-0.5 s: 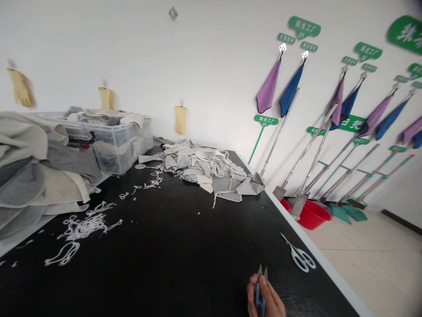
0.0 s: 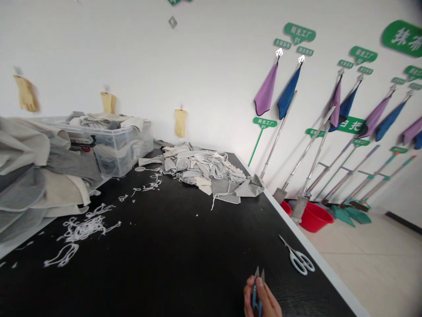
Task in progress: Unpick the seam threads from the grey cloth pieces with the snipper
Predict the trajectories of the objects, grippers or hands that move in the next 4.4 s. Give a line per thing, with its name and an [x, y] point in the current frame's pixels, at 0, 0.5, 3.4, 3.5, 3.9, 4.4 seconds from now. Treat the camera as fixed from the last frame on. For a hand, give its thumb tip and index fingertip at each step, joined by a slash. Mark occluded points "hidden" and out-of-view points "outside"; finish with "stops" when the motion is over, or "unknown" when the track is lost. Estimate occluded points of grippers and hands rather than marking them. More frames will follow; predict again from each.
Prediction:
blue thread snipper: hidden [258, 297] hidden [154, 280] [152, 281] [154, 287]
long cream cloth piece: hidden hidden [230, 196] [221, 209] [236, 210] [221, 278]

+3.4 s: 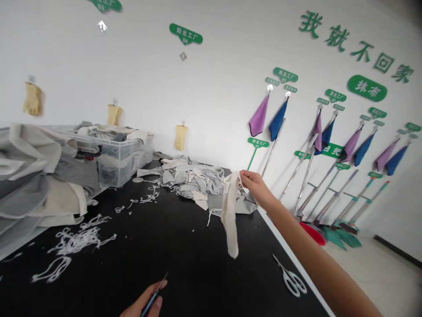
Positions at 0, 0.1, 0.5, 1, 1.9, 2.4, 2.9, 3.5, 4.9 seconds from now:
blue thread snipper: hidden [150, 298] [149, 299] [151, 305] outside outside outside outside outside
long cream cloth piece: [229, 211] [221, 223] [235, 224] [221, 290] [221, 293] [219, 300] [219, 297] [212, 308] outside
right hand: [236, 175]/[236, 182] [237, 185]/[237, 192] [248, 175]/[245, 181] [236, 295]/[227, 298] outside outside outside outside outside

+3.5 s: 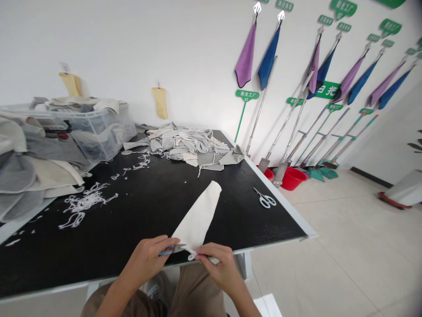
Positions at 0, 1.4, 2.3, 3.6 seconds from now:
blue thread snipper: [171, 250] [185, 297] [186, 290] [186, 283]
left hand: [170, 246]/[180, 241] [181, 286]/[191, 302] [191, 273]/[189, 288] [184, 275]/[185, 293]
right hand: [198, 256]/[194, 255] [201, 281]/[195, 289] [199, 287]/[195, 294] [200, 286]/[196, 294]

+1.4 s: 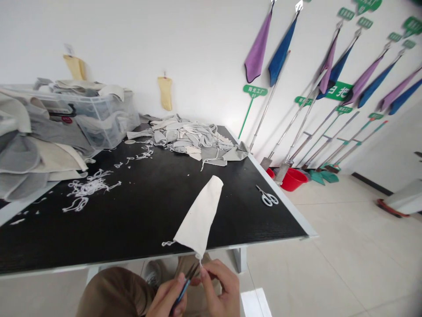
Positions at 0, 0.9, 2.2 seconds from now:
blue thread snipper: [186, 284] [187, 278] [188, 272]
left hand: [183, 274]/[191, 290] [193, 262]/[190, 276] [186, 263]/[186, 281]

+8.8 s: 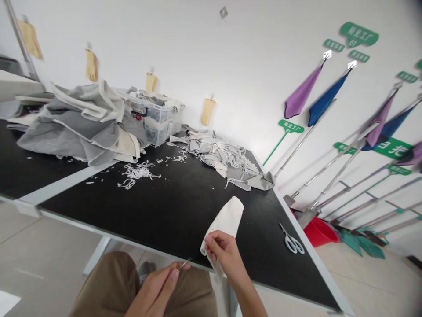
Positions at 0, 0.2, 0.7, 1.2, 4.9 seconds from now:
blue thread snipper: hidden [190, 256] [200, 251] [203, 251] hidden
long cream cloth piece: [224, 225] [225, 225] [226, 225] [226, 224] [218, 241]
right hand: [206, 236]/[206, 246] [208, 239]/[209, 247] [212, 239]/[211, 245] [213, 238]/[212, 245] [248, 212]/[250, 208]

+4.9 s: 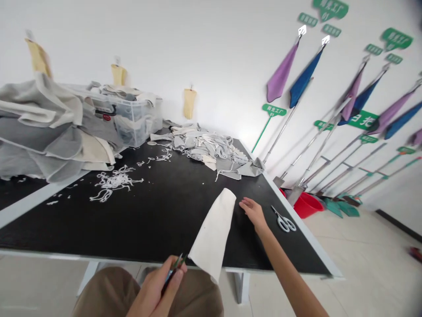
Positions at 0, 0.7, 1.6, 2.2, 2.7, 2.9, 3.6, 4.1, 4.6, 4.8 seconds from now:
blue thread snipper: hidden [205, 222] [219, 188] [211, 192] [208, 188] [210, 186] [212, 186] [236, 191] stops
long cream cloth piece: [214, 236] [217, 245] [222, 245] [225, 239] [219, 236] [216, 240] [214, 249] stops
right hand: [241, 202]/[242, 198] [237, 198]/[237, 197] [244, 213]/[238, 201] [246, 204]/[251, 203] [247, 198]/[245, 195] [243, 196]/[240, 191] [243, 192]/[239, 193] [250, 188]/[245, 189] stops

